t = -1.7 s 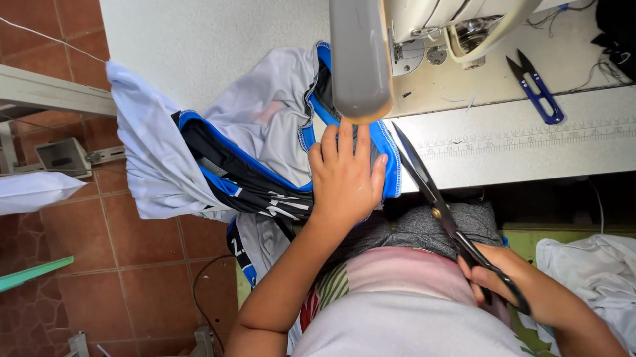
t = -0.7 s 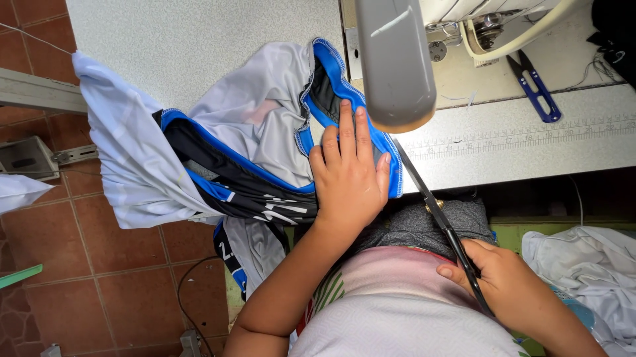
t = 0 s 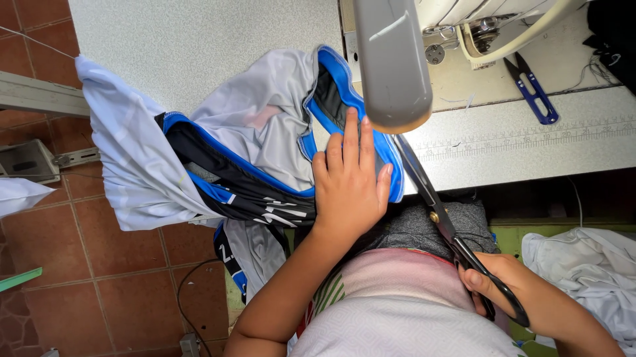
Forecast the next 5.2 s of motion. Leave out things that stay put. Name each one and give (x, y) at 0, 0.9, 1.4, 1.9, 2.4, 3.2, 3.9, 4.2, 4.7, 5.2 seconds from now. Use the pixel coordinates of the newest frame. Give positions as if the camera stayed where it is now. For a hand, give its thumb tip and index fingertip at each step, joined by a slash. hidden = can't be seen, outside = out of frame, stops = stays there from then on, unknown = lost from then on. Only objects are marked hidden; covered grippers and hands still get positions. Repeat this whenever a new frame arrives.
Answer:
grey, black and blue sports jersey: (246, 156) (245, 164) (262, 163) (262, 163) (253, 162) (250, 161) (181, 215) (197, 206) (235, 194) (303, 185)
large black tailor scissors: (443, 224) (580, 126) (602, 58) (608, 65) stops
small blue thread snips: (532, 90) (532, 90) (532, 90) (560, 46) (564, 54) stops
left hand: (390, 166)/(364, 120) (389, 176)/(373, 128) (473, 135)/(456, 76) (500, 283)/(517, 258) (360, 72)/(372, 60) (358, 100)/(368, 77) unknown
right hand: (461, 269)/(475, 295) (545, 176)/(556, 198) (590, 94)/(628, 77) (541, 89)/(537, 55) (410, 61)/(414, 55) (462, 282)/(431, 265) (364, 150)/(381, 155) (300, 162)/(324, 144) (447, 177)/(453, 144) (499, 153)/(504, 146)

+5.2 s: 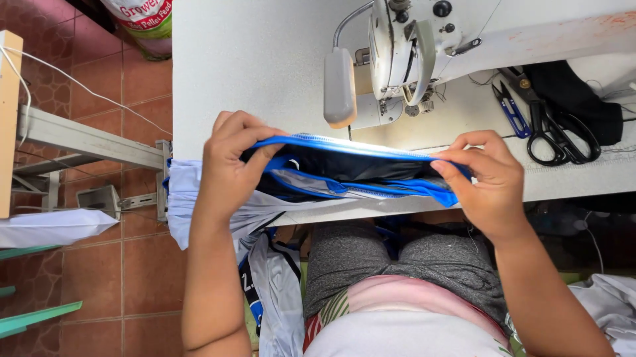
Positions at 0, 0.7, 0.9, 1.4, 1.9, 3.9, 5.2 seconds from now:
grey, black and blue sports jersey: (303, 183) (294, 176) (297, 182) (295, 185) (301, 193) (292, 160) (289, 140)
left hand: (281, 139)/(286, 135) (356, 110)/(338, 99) (385, 162)/(370, 132) (382, 169)/(371, 133) (364, 145)/(365, 134) (387, 156)/(374, 112) (387, 140)/(378, 90)
right hand: (435, 163)/(435, 157) (406, 166)/(402, 164) (410, 171)/(406, 159) (410, 172)/(411, 162) (403, 186)/(405, 177) unknown

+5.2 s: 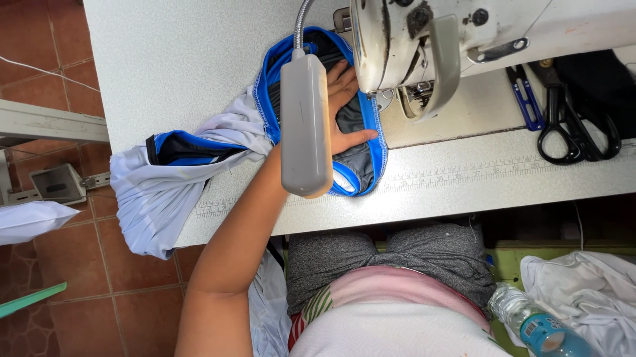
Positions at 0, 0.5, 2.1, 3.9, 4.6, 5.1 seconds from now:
grey, black and blue sports jersey: (253, 139) (248, 140) (237, 114) (237, 142) (245, 190) (233, 220)
small blue thread snips: (525, 96) (525, 96) (525, 96) (525, 96) (525, 96) (507, 95)
left hand: (375, 137)/(363, 72) (370, 140)/(363, 77) (364, 117)/(360, 42) (366, 110)/(345, 55) (368, 172)/(339, 120) (343, 196)/(317, 160)
right hand: (584, 144)/(590, 155) (401, 136)/(380, 126) (391, 133)/(378, 140) unknown

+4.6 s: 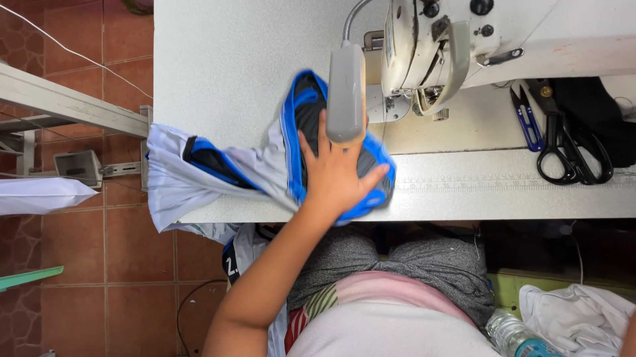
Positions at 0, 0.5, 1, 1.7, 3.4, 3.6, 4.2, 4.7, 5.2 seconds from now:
grey, black and blue sports jersey: (273, 171) (261, 193) (262, 193) (259, 197) (277, 181) (278, 185) (278, 189) (302, 198) (309, 190)
small blue thread snips: (527, 119) (516, 117) (387, 180) (361, 153) (522, 128) stops
left hand: (386, 168)/(366, 118) (363, 184)/(344, 147) (342, 151)/(334, 152) (347, 158)/(357, 141) (349, 80)/(352, 70) (337, 75)/(350, 55) (326, 112)/(325, 109) (339, 156)/(334, 154) (351, 114)/(340, 123)

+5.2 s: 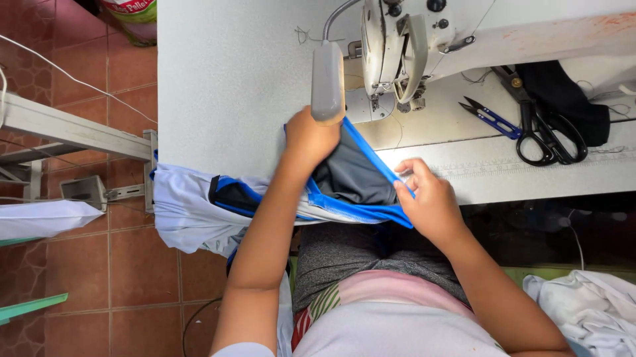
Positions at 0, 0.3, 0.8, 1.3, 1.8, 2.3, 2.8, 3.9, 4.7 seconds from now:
grey, black and blue sports jersey: (303, 186) (293, 186) (302, 178) (293, 178) (292, 177) (294, 168) (279, 125) (276, 119) (281, 129)
left hand: (337, 115)/(329, 124) (358, 105)/(362, 92) (286, 68)/(281, 53) (343, 111)/(330, 93) (393, 178)/(369, 141) (378, 153)/(368, 131) (379, 122)/(376, 86) (376, 118)/(378, 80) (320, 160)/(313, 152)
right hand: (400, 186)/(400, 172) (401, 176)/(396, 174) (400, 176)/(394, 173) (398, 176)/(394, 173) (401, 180)/(397, 175) (397, 180)/(389, 160) (394, 142)/(386, 115) (396, 131)/(387, 110) (394, 115)/(388, 105)

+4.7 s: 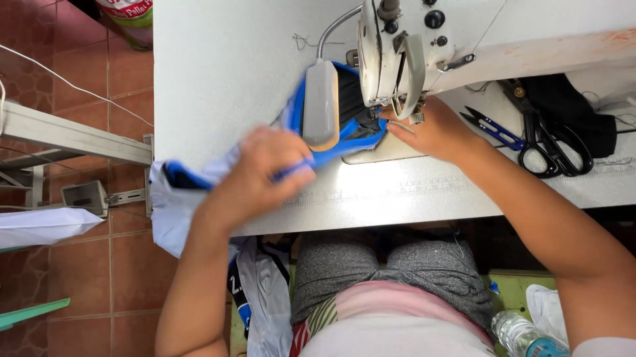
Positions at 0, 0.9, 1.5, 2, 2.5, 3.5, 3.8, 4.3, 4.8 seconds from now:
grey, black and blue sports jersey: (273, 144) (261, 152) (274, 159) (274, 153) (272, 149) (268, 136) stops
left hand: (312, 179)/(305, 169) (217, 169)/(214, 138) (387, 156)/(382, 126) (369, 130)/(360, 113) (368, 133)/(366, 102) (369, 115)/(367, 92) (370, 114)/(371, 86) (365, 121)/(367, 109) (373, 136)/(369, 110)
right hand: (390, 126)/(384, 115) (404, 209)/(388, 191) (405, 163)/(401, 158) (397, 153)/(387, 130) (394, 149)/(388, 137) (388, 141)/(382, 125) (388, 140)/(381, 124) (386, 143)/(388, 137) (386, 138)/(385, 133)

